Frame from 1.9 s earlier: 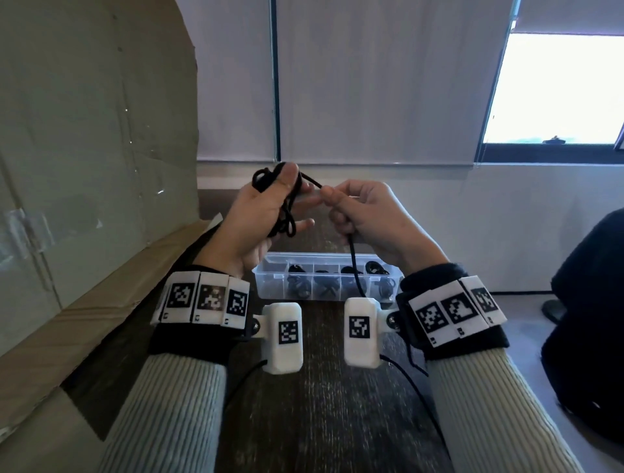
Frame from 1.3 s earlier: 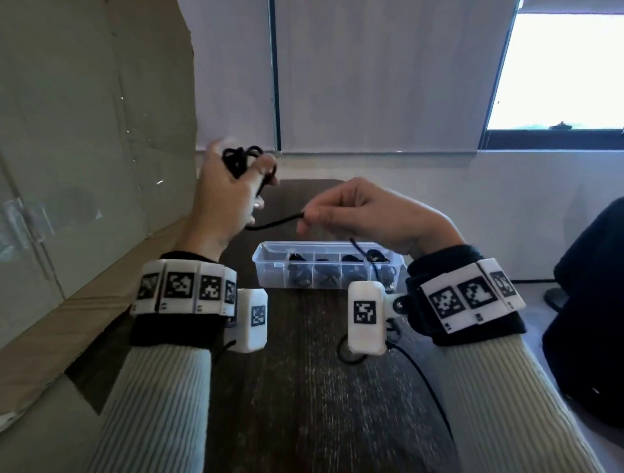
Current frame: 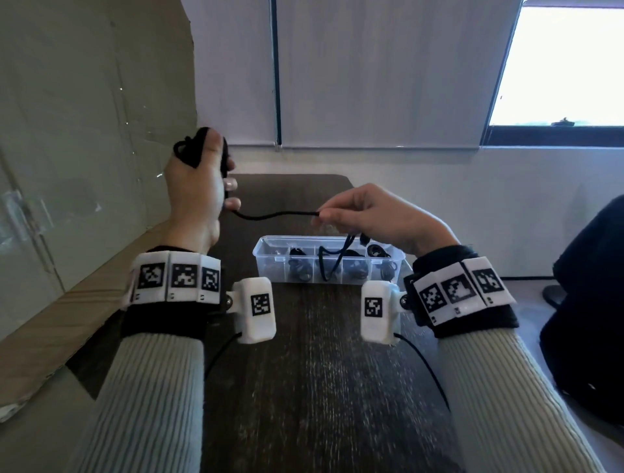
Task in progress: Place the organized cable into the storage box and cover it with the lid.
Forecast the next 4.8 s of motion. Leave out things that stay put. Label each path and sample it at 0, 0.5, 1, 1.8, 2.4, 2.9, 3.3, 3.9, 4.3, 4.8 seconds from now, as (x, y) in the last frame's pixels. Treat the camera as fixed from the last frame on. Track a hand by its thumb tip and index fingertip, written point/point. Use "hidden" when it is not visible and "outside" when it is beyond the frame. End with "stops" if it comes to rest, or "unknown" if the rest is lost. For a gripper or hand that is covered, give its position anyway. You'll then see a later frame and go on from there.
black cable: (207, 156) (308, 208) (261, 187) (241, 157) (234, 161) (231, 176) (238, 191) (212, 168) (188, 158) (310, 204)
left hand: (214, 129)/(219, 151) (344, 227)/(317, 231) (276, 153)/(283, 180) (258, 121)/(261, 148) (256, 134)/(252, 155) (258, 151)/(256, 175) (266, 181)/(260, 199) (205, 117)/(225, 144) (154, 111)/(185, 120) (320, 170)/(307, 220)
right hand: (321, 217)/(312, 227) (326, 184)/(320, 183) (340, 191)/(330, 187) (407, 176)/(416, 180) (303, 216)/(294, 212) (369, 156)/(372, 153) (419, 110)/(413, 97) (353, 156)/(359, 128) (308, 237)/(297, 247) (337, 178)/(321, 176)

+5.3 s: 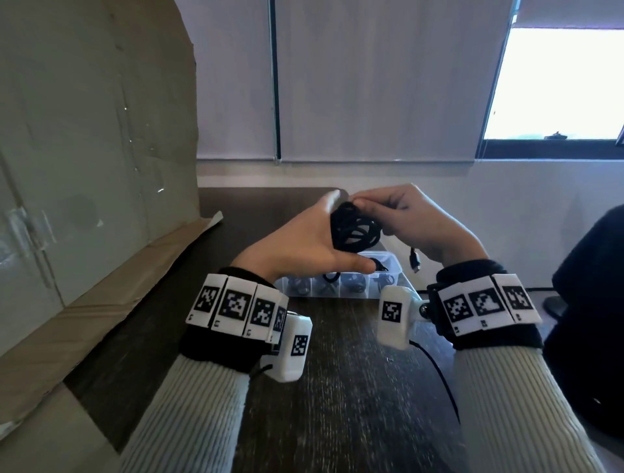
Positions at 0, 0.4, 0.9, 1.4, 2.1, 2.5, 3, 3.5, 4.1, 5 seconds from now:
black cable: (354, 228) (328, 220) (335, 217) (318, 188) (328, 217) (376, 251) (326, 176) (286, 160) (266, 171) (259, 152)
left hand: (371, 266)/(346, 193) (346, 250)/(296, 173) (349, 238)/(343, 217) (315, 164)/(328, 199) (323, 201)/(317, 224) (382, 230)/(380, 258) (316, 166)/(350, 188) (277, 165)/(285, 165) (268, 188)/(255, 185) (230, 121)/(257, 156)
right hand: (355, 199)/(339, 206) (303, 197)/(303, 209) (320, 191)/(316, 205) (331, 199)/(312, 198) (329, 239)/(357, 257) (357, 197)/(363, 196) (347, 181)/(344, 179) (308, 179)/(314, 175) (298, 205)/(298, 213) (300, 177)/(288, 179)

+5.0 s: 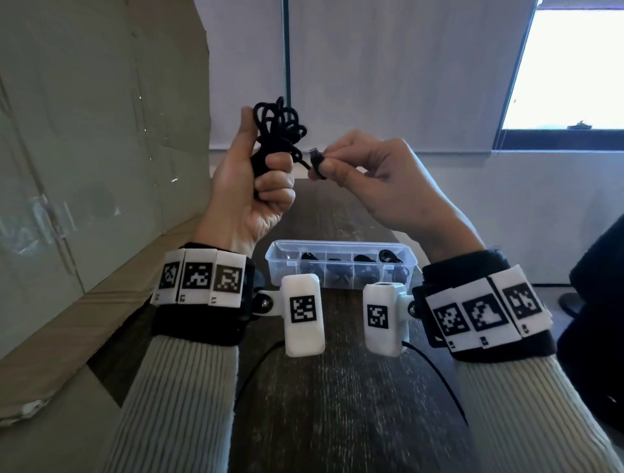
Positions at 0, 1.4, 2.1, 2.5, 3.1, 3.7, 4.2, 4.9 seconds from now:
black cable: (277, 139) (288, 177) (281, 157) (267, 168) (249, 202) (241, 243) (234, 251) (233, 255)
left hand: (247, 108)/(275, 144) (309, 158)/(325, 170) (318, 180)/(326, 153) (319, 183)/(327, 158) (264, 202)/(280, 215) (254, 251)/(261, 257) (249, 258)/(255, 270) (252, 258)/(260, 270)
right hand: (319, 165)/(307, 168) (325, 179)/(332, 167) (331, 179)/(334, 170) (330, 181)/(325, 175) (309, 200)/(310, 198) (279, 243)/(288, 245) (276, 239)/(287, 241) (274, 249)/(286, 246)

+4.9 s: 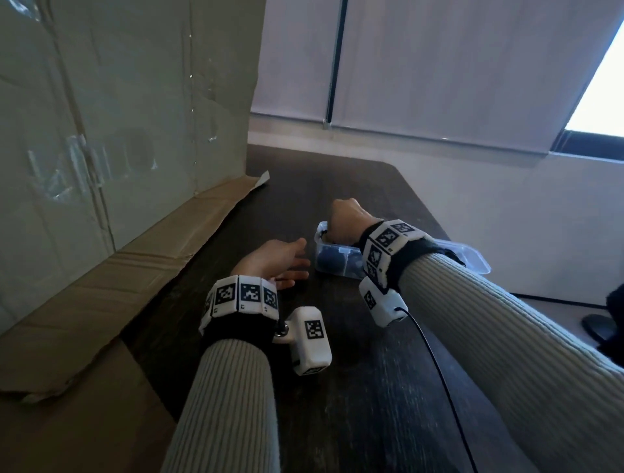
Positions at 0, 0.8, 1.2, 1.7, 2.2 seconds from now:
black cable: (327, 240) (351, 250) (351, 250) (351, 250) hidden
clear plastic storage box lid: (458, 254) (402, 239) (413, 219) (441, 257) (456, 268)
left hand: (304, 238)/(309, 252) (313, 235)/(318, 240) (306, 235)/(313, 246) (342, 231)/(348, 230) (341, 273)/(346, 248)
right hand: (326, 230)/(342, 230) (460, 241)/(464, 253) (488, 234)/(485, 234) (445, 284)/(432, 268) (444, 292)/(433, 268)

